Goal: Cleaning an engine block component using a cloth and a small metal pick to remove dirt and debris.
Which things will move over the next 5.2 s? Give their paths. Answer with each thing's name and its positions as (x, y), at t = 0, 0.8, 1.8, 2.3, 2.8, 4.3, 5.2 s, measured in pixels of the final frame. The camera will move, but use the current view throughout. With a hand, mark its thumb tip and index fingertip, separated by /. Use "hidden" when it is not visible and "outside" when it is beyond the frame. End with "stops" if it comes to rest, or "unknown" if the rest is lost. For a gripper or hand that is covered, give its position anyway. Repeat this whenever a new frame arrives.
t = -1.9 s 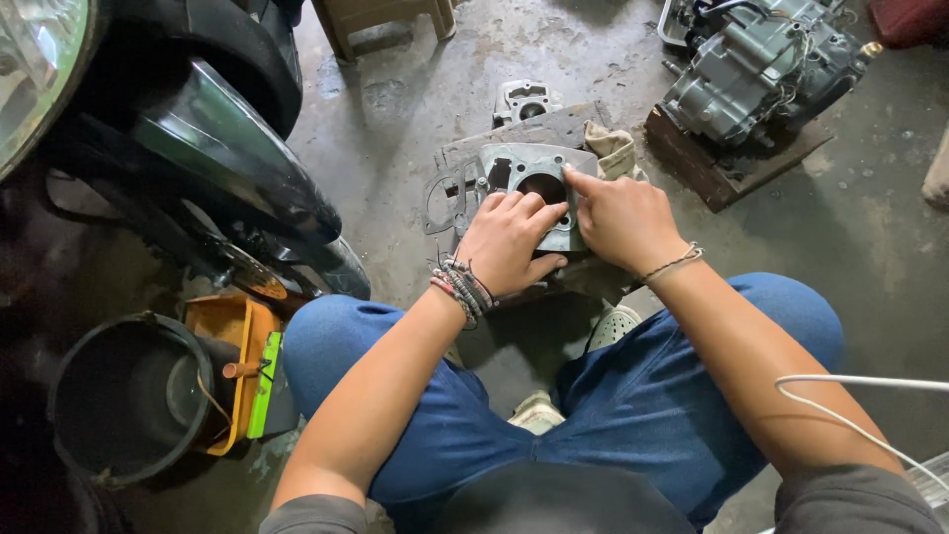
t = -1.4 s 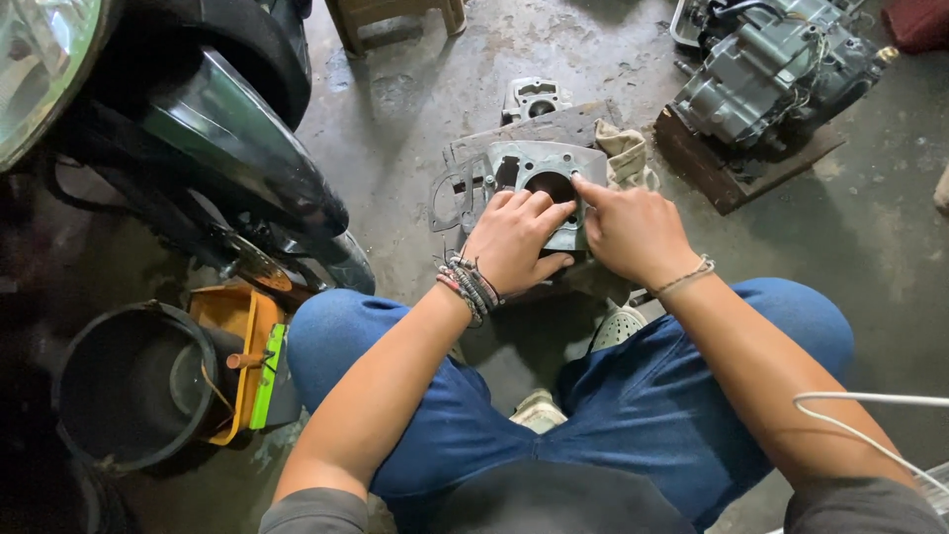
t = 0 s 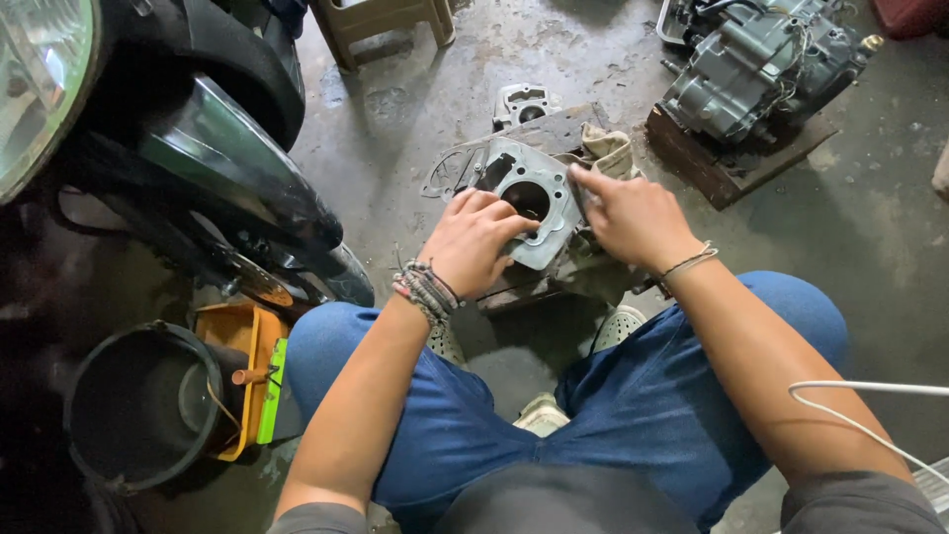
silver engine cylinder block: (528, 197) (516, 196) (507, 199) stops
T-handle metal tool: (635, 255) (592, 239) hidden hidden hidden hidden (610, 270)
left hand: (508, 263)/(526, 227) (546, 263)/(529, 227) (523, 267)/(508, 230) stops
right hand: (594, 207)/(573, 173) (591, 247)/(568, 217) (570, 254)/(545, 232) (575, 252)/(551, 233) (568, 252)/(546, 231) (570, 251)/(547, 229) (563, 236)/(541, 214)

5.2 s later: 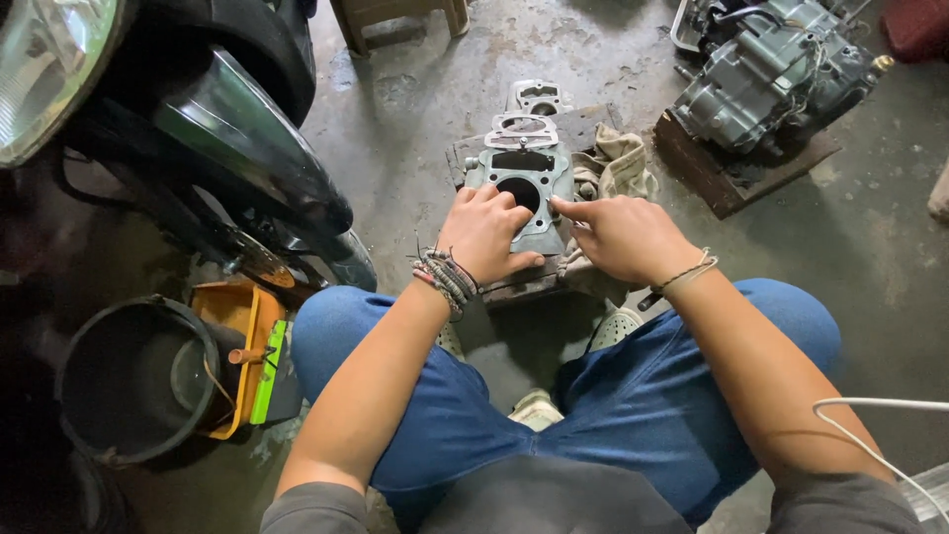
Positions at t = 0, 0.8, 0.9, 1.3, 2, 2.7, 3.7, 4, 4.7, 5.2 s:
T-handle metal tool: (623, 270) (620, 263) (620, 262) (612, 260) hidden hidden (618, 239) (594, 233) (597, 149) (661, 178)
left hand: (535, 262)/(523, 220) (534, 260)/(524, 220) (535, 260)/(525, 219) (535, 260)/(526, 219) (535, 260)/(525, 220) (537, 261)/(526, 221) (540, 264)/(531, 214) (538, 199)/(548, 154) (502, 188)/(516, 185) (546, 219)/(544, 185)
right hand: (579, 233)/(558, 210) (585, 231)/(564, 206) (580, 226)/(560, 202) (575, 223)/(557, 196) (577, 234)/(559, 207) (578, 231)/(560, 202) (608, 199)/(581, 142) (585, 222)/(566, 209) (550, 232)/(545, 221) (580, 182)/(567, 178)

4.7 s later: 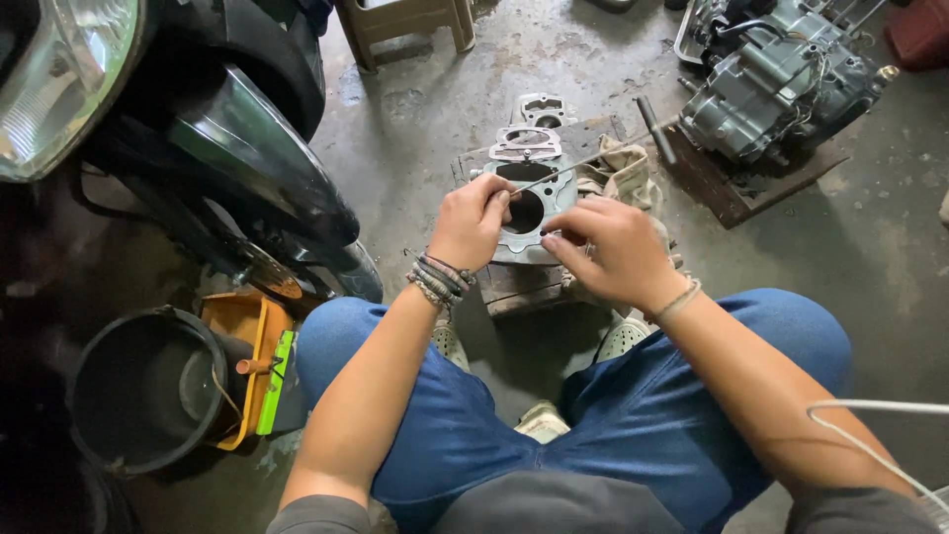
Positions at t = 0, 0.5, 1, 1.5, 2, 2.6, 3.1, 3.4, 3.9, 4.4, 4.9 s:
T-handle metal tool: (596, 157) (661, 185) (662, 207) (644, 220) (636, 222) (639, 229) (642, 225) (645, 221) (641, 229) stops
left hand: (502, 197)/(516, 194) (547, 227)/(545, 194) (567, 257)/(540, 177) (546, 262)/(524, 185) stops
right hand: (551, 241)/(545, 230) (580, 190)/(567, 187) (593, 194)/(581, 184) (580, 197)/(567, 191) (580, 197)/(565, 195) (576, 202)/(562, 202) (577, 203)/(562, 202) (578, 203)/(564, 200) (573, 207)/(559, 207) stops

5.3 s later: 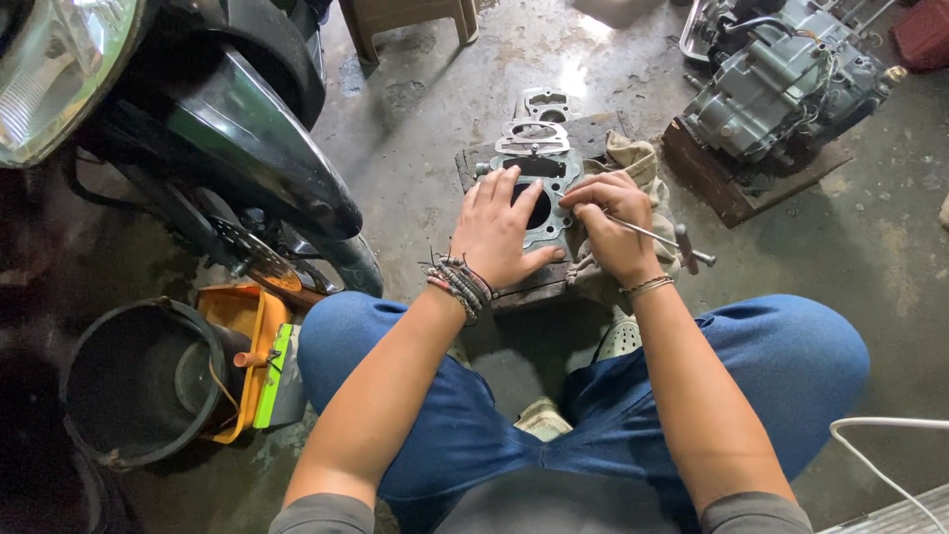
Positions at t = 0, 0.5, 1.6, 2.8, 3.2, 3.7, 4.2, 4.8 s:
T-handle metal tool: (644, 233) (651, 223) (658, 224) (649, 231) (659, 227) (660, 232) (666, 223) (665, 233)
right hand: (579, 209)/(563, 207) (583, 212)/(567, 213) (587, 216)/(571, 218) (579, 216)/(568, 217) (581, 225)/(570, 229) (583, 230)/(570, 235) (590, 230)/(576, 239) (590, 232)/(576, 239)

